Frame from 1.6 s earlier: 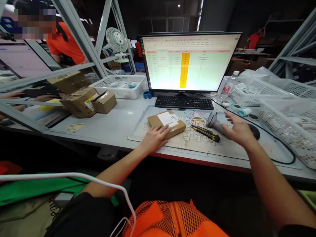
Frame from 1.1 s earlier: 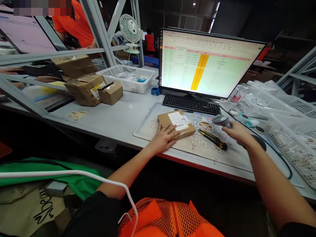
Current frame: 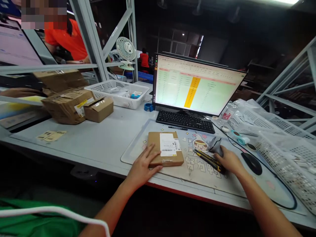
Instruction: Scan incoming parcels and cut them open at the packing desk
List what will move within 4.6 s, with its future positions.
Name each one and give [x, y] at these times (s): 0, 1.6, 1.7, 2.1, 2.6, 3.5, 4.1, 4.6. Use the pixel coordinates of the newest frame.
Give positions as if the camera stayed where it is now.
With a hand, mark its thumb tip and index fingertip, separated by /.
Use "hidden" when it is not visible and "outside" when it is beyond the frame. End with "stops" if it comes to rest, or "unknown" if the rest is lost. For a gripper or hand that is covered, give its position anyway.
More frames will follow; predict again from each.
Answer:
grey barcode scanner: [217, 147] [230, 161] stops
yellow and black utility knife: [208, 161] [206, 163] [200, 155] [184, 148] [183, 160] [203, 159] [201, 164] [211, 160]
flat cardboard parcel with white label: [165, 148] [160, 147] [159, 148] [160, 147] [160, 148] [178, 157] stops
left hand: [160, 166]/[159, 153] [141, 141]/[140, 145] [143, 138]/[140, 136] [157, 138]/[156, 131] [156, 137]/[157, 131] [173, 174]/[171, 148] [173, 172]/[169, 150] [176, 173]/[175, 156]
right hand: [216, 153]/[220, 148] [198, 148]/[194, 145] [190, 150]/[188, 148] [181, 150]/[180, 141] [180, 163]/[177, 152] [198, 159]/[197, 152] [196, 165]/[196, 154] [206, 161]/[206, 157]

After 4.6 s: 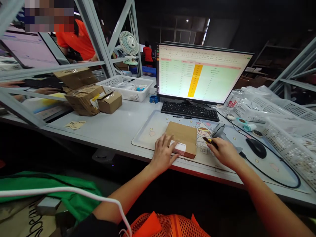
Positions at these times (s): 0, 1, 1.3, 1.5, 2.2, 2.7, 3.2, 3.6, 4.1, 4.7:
yellow and black utility knife: [212, 143] [172, 129] [214, 142] [209, 139] [214, 143] [222, 148] stops
flat cardboard parcel with white label: [181, 139] [181, 142] [181, 139] [181, 139] [182, 138] [180, 140] [177, 138] [177, 144] [179, 140] [185, 141]
left hand: [179, 154]/[178, 140] [180, 151]/[180, 144] [181, 150]/[180, 142] [185, 154]/[182, 142] [186, 152]/[183, 143] [180, 137]/[181, 126] [180, 114]/[174, 116] [178, 117]/[173, 120] [172, 130]/[174, 126] [184, 141]/[177, 140]
right hand: [208, 145]/[208, 141] [176, 133]/[177, 130] [216, 143]/[218, 143] [209, 141]/[214, 139] [214, 144]/[217, 143] [183, 152]/[183, 144] [184, 152]/[185, 147] [181, 179]/[178, 170] [171, 147]/[176, 148] [206, 144]/[206, 147]

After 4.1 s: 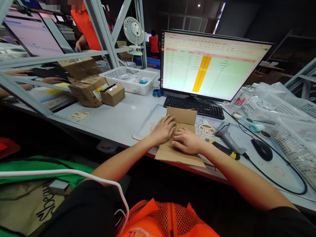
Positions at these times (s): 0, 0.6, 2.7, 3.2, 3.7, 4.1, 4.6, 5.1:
grey barcode scanner: [228, 138] [228, 138] [228, 138] [228, 138] [228, 138] [222, 132] [213, 141] [222, 126]
beige beauty product box: hidden [185, 140] hidden hidden [199, 140] [190, 132] [182, 122] [152, 120]
left hand: [174, 126]/[175, 121] [184, 138]/[177, 136] unknown
right hand: [171, 143]/[176, 144] [207, 142]/[207, 145] unknown

